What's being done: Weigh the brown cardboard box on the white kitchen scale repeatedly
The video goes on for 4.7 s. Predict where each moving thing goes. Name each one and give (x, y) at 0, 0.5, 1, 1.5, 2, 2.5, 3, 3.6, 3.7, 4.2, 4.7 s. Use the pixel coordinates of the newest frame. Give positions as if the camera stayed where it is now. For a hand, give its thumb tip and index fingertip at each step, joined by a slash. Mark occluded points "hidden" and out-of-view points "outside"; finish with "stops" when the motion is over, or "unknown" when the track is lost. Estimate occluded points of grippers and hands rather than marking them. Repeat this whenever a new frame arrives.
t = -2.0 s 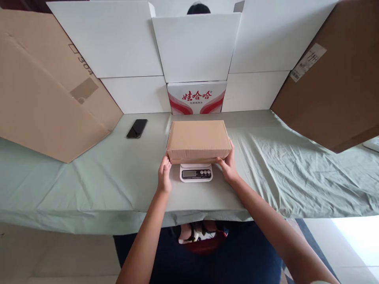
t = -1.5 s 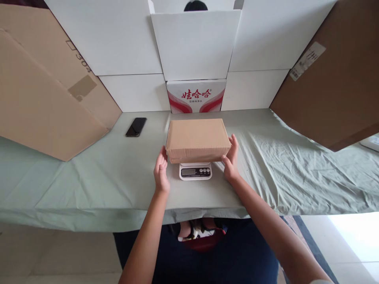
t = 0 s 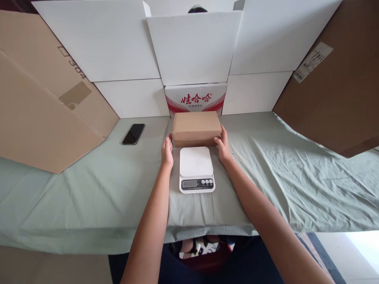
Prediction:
small brown cardboard box: (197, 129) (196, 125) (199, 146) (198, 149) (195, 123) (195, 129) (196, 129) (196, 124) (195, 129) (197, 147) (197, 144)
left hand: (166, 137)/(171, 133) (169, 141)/(173, 133) (165, 177)/(168, 159) (161, 177)/(162, 157) (168, 139)/(171, 131) (168, 136)/(174, 133) (166, 135)/(173, 132) (169, 143)/(172, 137) (167, 151)/(170, 144) (167, 173)/(168, 158) (166, 168)/(167, 153)
right hand: (214, 138)/(219, 125) (213, 141)/(220, 123) (223, 165)/(229, 144) (230, 164)/(235, 146) (214, 137)/(224, 117) (212, 137)/(218, 122) (212, 137)/(219, 122) (216, 144)/(227, 121) (219, 152)/(229, 128) (221, 165)/(229, 143) (222, 160)/(230, 137)

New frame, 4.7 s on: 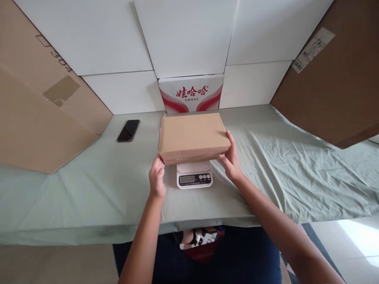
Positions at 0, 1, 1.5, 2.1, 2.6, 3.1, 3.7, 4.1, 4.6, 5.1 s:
small brown cardboard box: (194, 139) (192, 124) (191, 124) (194, 139) (194, 141) (193, 115) (192, 124) (192, 124) (191, 129) (192, 142)
left hand: (163, 165)/(163, 150) (159, 134)/(159, 128) (168, 136)/(171, 131) (162, 170)/(165, 154) (161, 172)/(163, 154) (165, 137)/(169, 128) (149, 133)/(152, 128) (167, 136)/(170, 130) (164, 159)/(163, 139) (160, 176)/(159, 155)
right hand: (218, 155)/(227, 131) (215, 132)/(221, 118) (210, 135)/(215, 118) (219, 158)/(228, 137) (222, 158)/(230, 136) (214, 131)/(223, 110) (221, 128)/(229, 115) (211, 133)/(215, 117) (217, 151)/(229, 128) (220, 163)/(230, 140)

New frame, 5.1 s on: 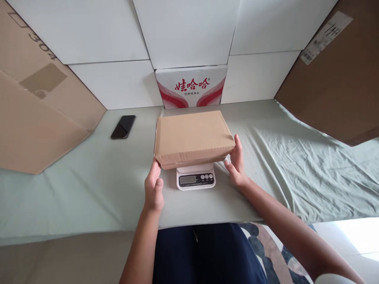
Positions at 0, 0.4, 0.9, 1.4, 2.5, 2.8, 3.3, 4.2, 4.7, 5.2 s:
small brown cardboard box: (193, 140) (192, 126) (189, 120) (189, 120) (194, 140) (194, 140) (195, 110) (192, 120) stops
left hand: (159, 177)/(157, 153) (152, 153)/(158, 136) (162, 133)/(167, 127) (165, 133)/(169, 130) (160, 173)/(162, 155) (159, 172)/(161, 154) (163, 134)/(167, 125) (149, 128)/(150, 123) (156, 129)/(159, 125) (159, 130)/(162, 125)
right hand: (224, 162)/(235, 137) (220, 148)/(231, 120) (208, 130)/(214, 115) (211, 132)/(215, 113) (226, 164)/(234, 141) (226, 163)/(235, 138) (225, 131)/(231, 106) (226, 125)/(231, 112) (223, 125)/(223, 114) (222, 125)/(221, 115)

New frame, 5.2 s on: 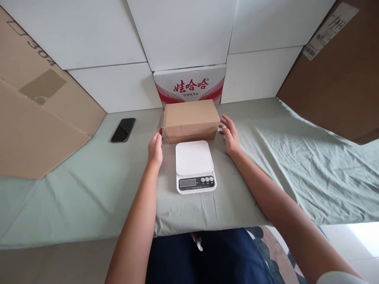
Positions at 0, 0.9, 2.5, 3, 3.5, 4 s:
small brown cardboard box: (191, 121) (191, 121) (191, 116) (188, 132) (193, 143) (193, 144)
left hand: (158, 133)/(162, 127) (162, 133)/(168, 129) (162, 135)/(166, 129) (151, 172)/(159, 154) (155, 178)/(161, 160) (154, 177)/(161, 159)
right hand: (222, 126)/(221, 115) (222, 126)/(219, 117) (217, 134)/(221, 112) (219, 163)/(232, 133) (225, 166)/(234, 140) (225, 167)/(233, 140)

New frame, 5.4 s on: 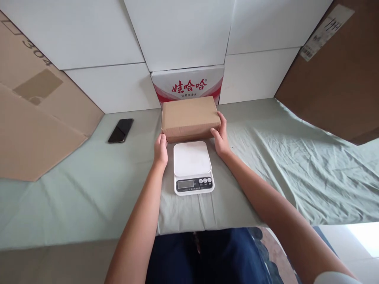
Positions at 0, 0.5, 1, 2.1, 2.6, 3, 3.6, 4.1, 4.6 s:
small brown cardboard box: (191, 120) (190, 121) (190, 121) (189, 116) (192, 140) (191, 144) (191, 144) (194, 144) (191, 117)
left hand: (163, 133)/(169, 130) (136, 131)/(144, 125) (147, 130)/(153, 125) (161, 133)/(166, 127) (150, 181)/(160, 158) (148, 181)/(158, 159) (148, 179)/(158, 160) (151, 178)/(162, 159) (163, 129)/(169, 129)
right hand: (212, 128)/(217, 112) (227, 123)/(236, 109) (224, 124)/(228, 111) (215, 130)/(220, 109) (224, 165)/(234, 138) (223, 163)/(231, 137) (227, 161)/(231, 136) (227, 161)/(233, 135) (212, 129)/(219, 108)

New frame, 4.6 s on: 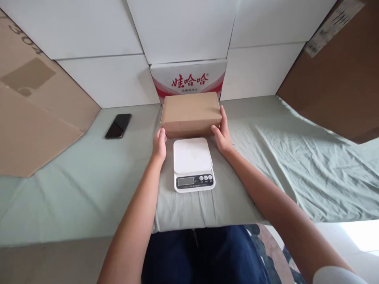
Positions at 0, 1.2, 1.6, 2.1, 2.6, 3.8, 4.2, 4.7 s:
small brown cardboard box: (191, 115) (192, 119) (190, 119) (197, 131) (195, 143) (192, 118) stops
left hand: (162, 127)/(169, 127) (161, 130)/(168, 127) (162, 131)/(168, 126) (158, 167)/(164, 145) (158, 180)/(162, 156) (164, 131)/(170, 127) (147, 131)/(150, 123) (163, 131)/(169, 125)
right hand: (213, 127)/(220, 106) (215, 127)/(218, 112) (212, 127)/(213, 113) (227, 156)/(234, 132) (226, 166)/(231, 142) (212, 128)/(218, 112) (225, 124)/(232, 111) (215, 127)/(218, 112)

